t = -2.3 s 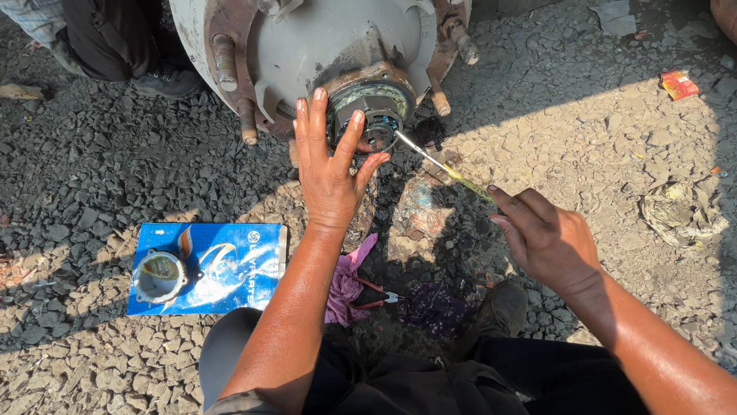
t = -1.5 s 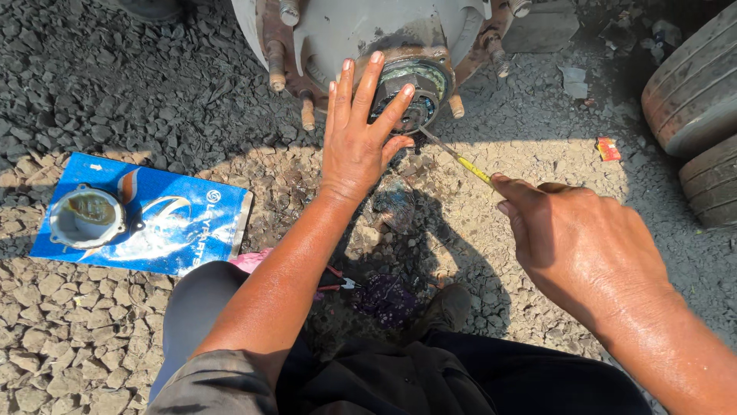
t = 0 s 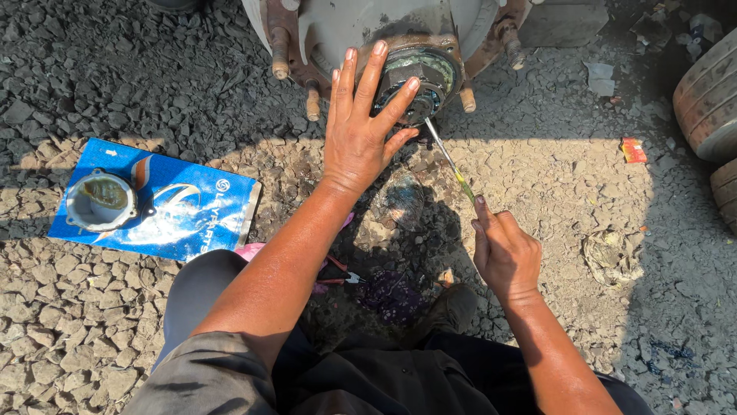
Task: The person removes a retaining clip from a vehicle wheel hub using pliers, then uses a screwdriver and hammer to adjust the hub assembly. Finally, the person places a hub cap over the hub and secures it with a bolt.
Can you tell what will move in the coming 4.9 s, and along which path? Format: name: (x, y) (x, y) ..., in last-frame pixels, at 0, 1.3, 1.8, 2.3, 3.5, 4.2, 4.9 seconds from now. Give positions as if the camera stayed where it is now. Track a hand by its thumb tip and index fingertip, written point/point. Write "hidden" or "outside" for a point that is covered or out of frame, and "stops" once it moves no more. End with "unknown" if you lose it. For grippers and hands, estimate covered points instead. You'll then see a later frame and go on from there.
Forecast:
yellow screwdriver with black handle: (463, 184) (455, 183) (456, 160) (468, 155) (412, 208) (374, 199) (391, 227)
left hand: (415, 135)/(421, 82) (393, 120)/(366, 59) (398, 130)/(348, 58) (398, 130)/(344, 62) (376, 103)/(358, 45) (385, 108)/(360, 42) (336, 108)/(320, 107)
right hand: (476, 220)/(478, 193) (467, 218)/(470, 194) (479, 194)/(479, 170) (497, 188)/(492, 159) (409, 243)/(416, 204) (351, 232)/(376, 198) (395, 278)/(393, 240)

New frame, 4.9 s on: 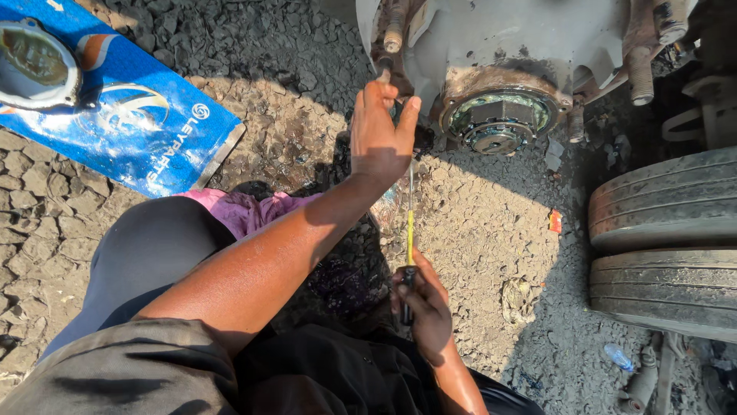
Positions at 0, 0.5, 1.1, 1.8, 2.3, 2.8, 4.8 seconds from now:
yellow screwdriver with black handle: (410, 236) (457, 239) (461, 234) (453, 204) (486, 257) (531, 251) (472, 274)
left hand: (420, 106)/(398, 95) (469, 233)/(458, 240) (468, 238)/(456, 244) (467, 179)/(457, 192) (505, 231)/(490, 242) (542, 235)/(531, 254) (489, 288)/(496, 282)
right hand: (401, 287)/(407, 248) (462, 304)/(455, 270) (467, 306)/(458, 275) (461, 251)/(447, 228) (489, 316)/(490, 283) (528, 310)/(535, 279) outside

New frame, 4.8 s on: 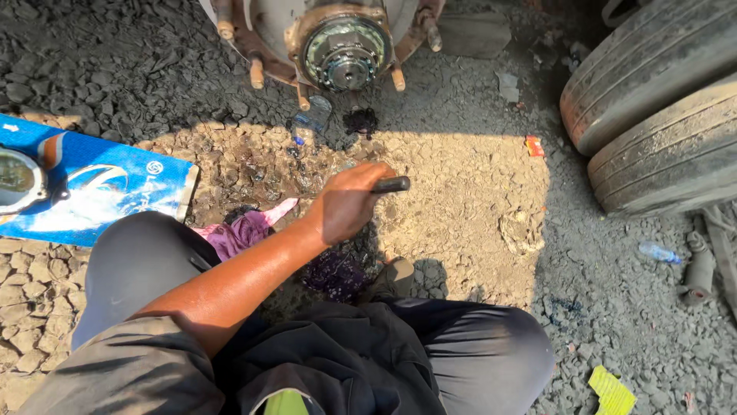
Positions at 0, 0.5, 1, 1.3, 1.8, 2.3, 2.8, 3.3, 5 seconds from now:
yellow screwdriver with black handle: (366, 188) (402, 153) (384, 144) (382, 142) (382, 151) (358, 168) (366, 171) (369, 170) hidden
sledge hammer with wooden handle: hidden (503, 281) (488, 290) (476, 303) (457, 322) (445, 305) (443, 305) (412, 285) hidden
left hand: (386, 195)/(389, 187) (436, 225)/(424, 212) (428, 209)/(409, 197) (427, 201)/(404, 190) (430, 210)/(408, 200) (397, 213)/(380, 209) (387, 228)/(385, 221) (388, 222)/(385, 215) (468, 301)/(510, 274)
right hand: (707, 379)/(689, 387) (477, 260)/(479, 261) (452, 274)/(460, 282) (436, 286)/(451, 290) (411, 299)/(425, 300) (412, 292)/(420, 300) (404, 292)/(417, 296) (382, 293)/(394, 294) (415, 241)/(418, 239)

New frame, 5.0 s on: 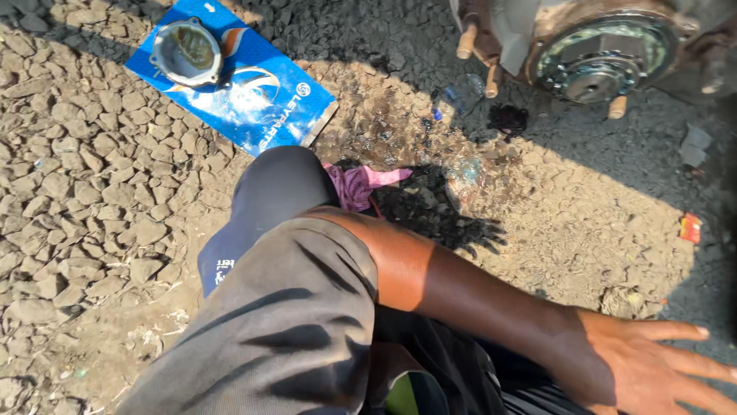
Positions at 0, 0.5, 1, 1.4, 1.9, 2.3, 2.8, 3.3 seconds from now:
metal hub cap: (187, 53) (197, 56) (189, 55) (274, 53) (606, 136) (705, 25) outside (720, 20)
left hand: (586, 386)/(663, 391) (242, 54)/(230, 72) (182, 68)/(179, 71) (255, 74)/(266, 73) (492, 140)/(507, 165) (571, 79)/(566, 120) (592, 49)/(599, 72) (578, 49)/(571, 90)
right hand: (533, 280)/(535, 277) (568, 346)/(578, 341) (554, 291)/(574, 286) (513, 257)/(530, 221) (518, 193)/(618, 164) (547, 111)/(668, 96) (545, 100)/(668, 77) (545, 100)/(678, 71)

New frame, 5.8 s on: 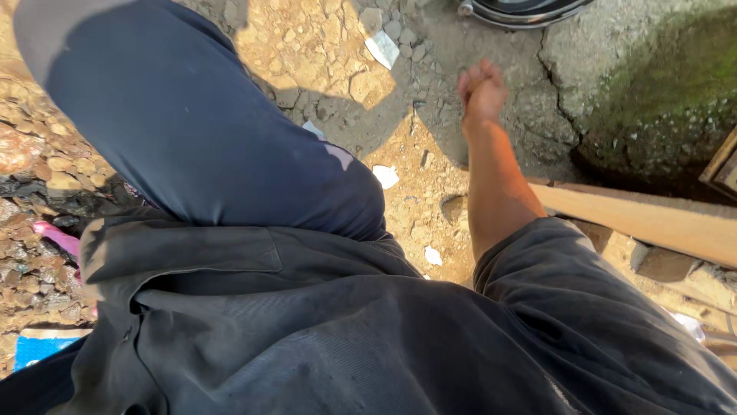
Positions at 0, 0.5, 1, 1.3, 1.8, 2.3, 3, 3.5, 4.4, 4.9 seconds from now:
right hand: (476, 82)/(475, 80) (417, 118)/(419, 111) (400, 11)/(394, 8) outside outside outside outside unknown

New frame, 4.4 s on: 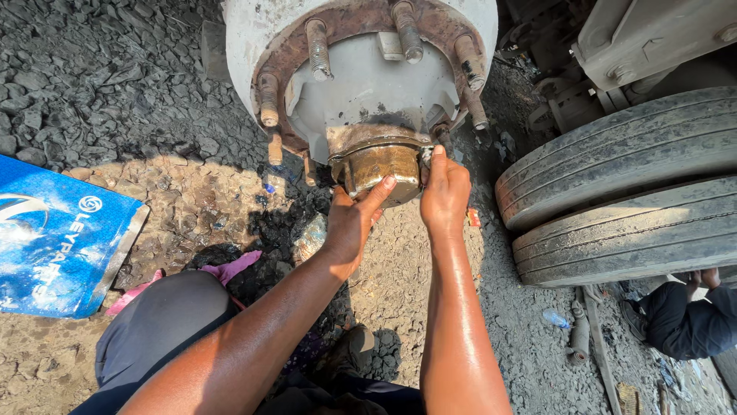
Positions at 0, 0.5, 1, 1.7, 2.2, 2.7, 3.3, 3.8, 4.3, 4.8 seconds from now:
pink rag: (225, 271) (225, 271) (225, 271) (225, 271) (225, 271) (225, 271) (225, 271) (225, 271) (205, 300) (205, 291)
right hand: (435, 146)/(433, 178) (428, 151)/(432, 173) (433, 152)/(436, 176) outside outside outside outside outside outside (549, 396)/(549, 404)

